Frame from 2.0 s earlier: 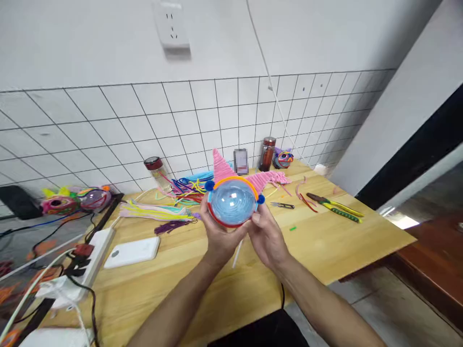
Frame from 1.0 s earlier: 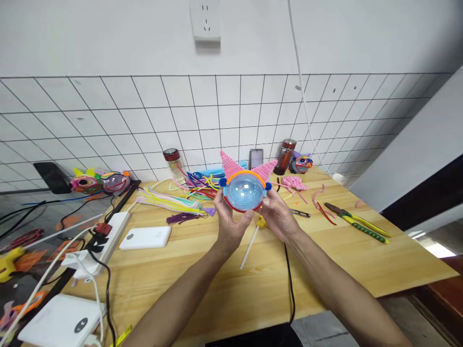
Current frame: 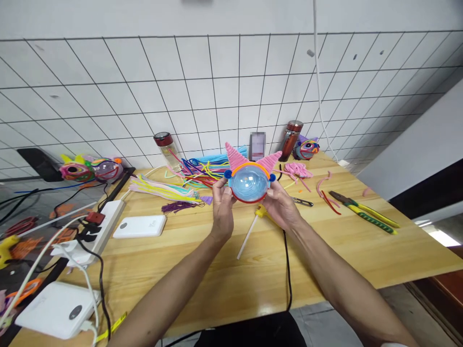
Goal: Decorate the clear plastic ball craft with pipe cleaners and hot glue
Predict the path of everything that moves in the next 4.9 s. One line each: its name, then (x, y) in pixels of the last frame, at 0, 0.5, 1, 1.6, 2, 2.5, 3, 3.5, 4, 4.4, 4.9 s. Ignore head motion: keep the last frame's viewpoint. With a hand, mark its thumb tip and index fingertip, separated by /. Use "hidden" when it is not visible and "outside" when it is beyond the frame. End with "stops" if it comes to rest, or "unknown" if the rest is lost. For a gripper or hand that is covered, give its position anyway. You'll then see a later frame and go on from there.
clear plastic ball craft with pink ears: (250, 182) (250, 181) (250, 181) (250, 181) (246, 182) (242, 185) (238, 192) (233, 199) stops
left hand: (228, 186)/(227, 178) (229, 186)/(228, 174) (228, 186)/(228, 175) (230, 186)/(229, 176) (228, 187)/(228, 178) (224, 189)/(224, 185) (249, 210)/(220, 185) (248, 217)/(215, 194) stops
right hand: (265, 190)/(262, 175) (265, 191)/(263, 175) (264, 191)/(263, 175) (265, 191)/(263, 174) (262, 192)/(261, 182) (256, 195)/(256, 185) (253, 200)/(251, 187) (246, 206)/(244, 194) (243, 208)/(242, 196) stops

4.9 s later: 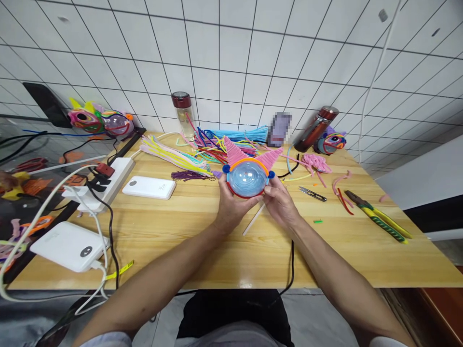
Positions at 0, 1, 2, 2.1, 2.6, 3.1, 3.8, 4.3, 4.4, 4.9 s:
left hand: (263, 197)/(228, 170) (262, 196)/(228, 169) (263, 195)/(236, 172) (263, 195)/(235, 171) (263, 195)/(236, 171) (264, 196)/(236, 171) (235, 183)/(232, 166) (235, 181)/(233, 165) (234, 180)/(233, 165) (233, 178)/(234, 166)

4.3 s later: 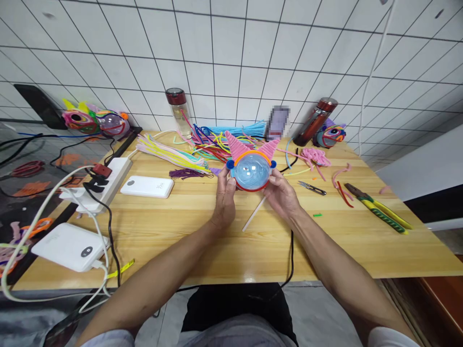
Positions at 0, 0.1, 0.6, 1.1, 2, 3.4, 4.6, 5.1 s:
left hand: (232, 177)/(230, 161) (231, 177)/(230, 161) (230, 174)/(232, 163) (229, 174)/(232, 167) (238, 170)/(236, 159) stops

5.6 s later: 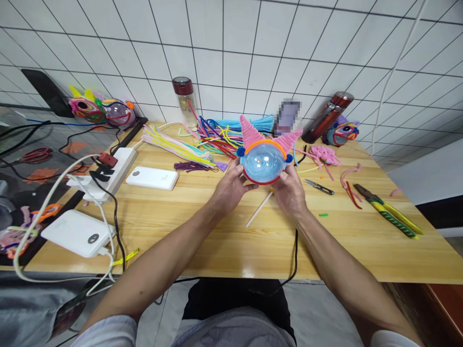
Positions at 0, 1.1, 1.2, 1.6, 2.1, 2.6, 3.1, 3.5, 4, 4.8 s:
clear plastic ball craft with pink ears: (263, 162) (256, 164) (256, 164) (256, 164) (257, 164) (258, 165) (259, 165) (258, 164) (257, 164) (253, 164)
left hand: (245, 165)/(247, 157) (240, 162)/(249, 155) (240, 162)/(249, 154) (240, 164)/(249, 155) (241, 163)/(250, 154) (240, 165)/(248, 156) (240, 165)/(246, 155) (240, 164)/(248, 155) (242, 164)/(248, 157) (237, 158)/(249, 154)
right hand: (278, 172)/(277, 165) (272, 175)/(270, 166) (272, 175)/(270, 166) (272, 175)/(271, 165) (272, 175)/(272, 165) (273, 175)/(273, 163) (274, 175)/(272, 161) (273, 175)/(272, 163) (272, 175)/(270, 162) (266, 176)/(262, 166)

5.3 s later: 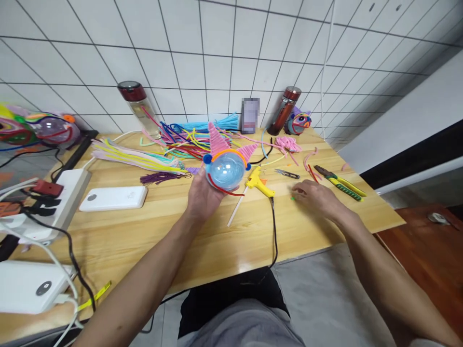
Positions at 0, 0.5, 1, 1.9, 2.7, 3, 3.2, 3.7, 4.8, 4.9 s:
clear plastic ball craft with pink ears: (226, 171) (231, 169) (227, 167) (225, 168) (226, 169) (228, 169) (227, 168) (228, 168) (218, 161) (219, 161)
short green pipe cleaner piece: (294, 197) (272, 186) (241, 171) (233, 172) (234, 173) (234, 173) (241, 168) (251, 175) (236, 201) (237, 201)
left hand: (205, 162)/(219, 157) (221, 172)/(222, 156) (228, 180)/(219, 157) (232, 181)/(219, 156) (235, 183)/(220, 158) (236, 183)/(221, 159) (228, 178)/(221, 158) (211, 166)/(226, 163) (206, 163)/(214, 154) (208, 164)/(214, 154)
right hand: (297, 193)/(293, 192) (293, 193)/(294, 196) (235, 174)/(238, 176) (237, 164)/(236, 168) (235, 165)/(236, 169) (235, 165)/(237, 171) (243, 161)/(245, 167) (256, 168)/(255, 172) (238, 194)/(239, 198) (238, 193)/(239, 198)

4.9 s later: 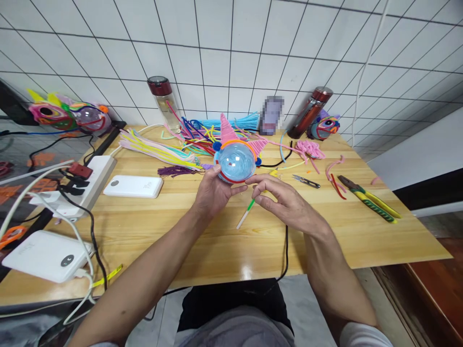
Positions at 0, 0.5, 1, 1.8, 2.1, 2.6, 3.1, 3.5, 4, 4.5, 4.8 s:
short green pipe cleaner piece: (251, 205) (248, 203) (247, 201) (242, 206) (243, 204) (243, 203) (244, 202) (241, 206) (240, 206) (254, 179) (257, 180)
left hand: (226, 163)/(232, 154) (225, 163)/(230, 155) (244, 178)/(228, 159) (240, 178)/(226, 157) (239, 177)/(223, 158) (238, 174)/(227, 156) (238, 174)/(228, 160) (245, 179)/(226, 155) (242, 177)/(227, 159) (245, 180)/(226, 159) (247, 183)/(227, 156)
right hand: (253, 197)/(254, 202) (252, 196)/(252, 200) (252, 194)/(250, 199) (250, 197)/(245, 203) (251, 195)/(246, 201) (250, 196)/(243, 200) (251, 195)/(244, 200) (247, 198)/(240, 202) (248, 199)/(242, 204) (265, 177)/(261, 176) (266, 176)/(262, 176)

